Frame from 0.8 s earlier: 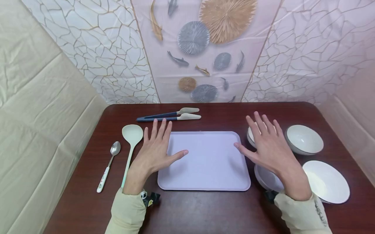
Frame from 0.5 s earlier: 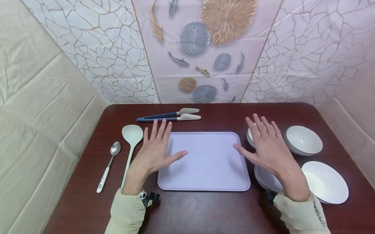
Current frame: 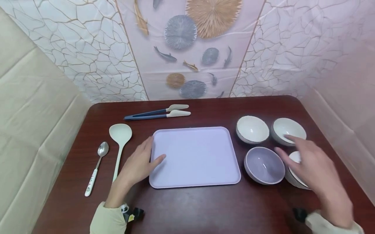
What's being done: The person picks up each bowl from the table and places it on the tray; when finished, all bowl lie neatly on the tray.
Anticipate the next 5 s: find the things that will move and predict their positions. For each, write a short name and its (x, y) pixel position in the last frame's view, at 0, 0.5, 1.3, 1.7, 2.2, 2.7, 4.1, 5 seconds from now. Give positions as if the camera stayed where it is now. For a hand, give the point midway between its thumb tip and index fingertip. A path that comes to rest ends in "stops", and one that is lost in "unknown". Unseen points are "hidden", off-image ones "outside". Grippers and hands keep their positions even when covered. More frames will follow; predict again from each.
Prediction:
white bowl with black rim: (300, 172) (303, 170) (203, 145) (166, 136) (171, 136) stops
pale green bowl with brown rim: (288, 131) (288, 131) (288, 131) (288, 131) (288, 131) (288, 131) (213, 123) (209, 131)
left hand: (163, 145) (164, 164) stops
right hand: (283, 142) (307, 168) unknown

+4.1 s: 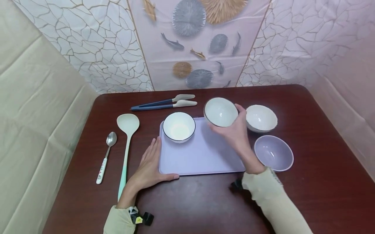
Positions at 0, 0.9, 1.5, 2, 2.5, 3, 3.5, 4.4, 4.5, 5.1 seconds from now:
pale green bowl with brown rim: (221, 113) (217, 122) stops
purple bowl: (274, 153) (274, 153) (274, 153) (272, 154) (272, 148) (201, 158) (186, 158) stops
right hand: (227, 114) (224, 118) (276, 144) (278, 155) (275, 149) (207, 159) (191, 159) (209, 146) (229, 133) (268, 120)

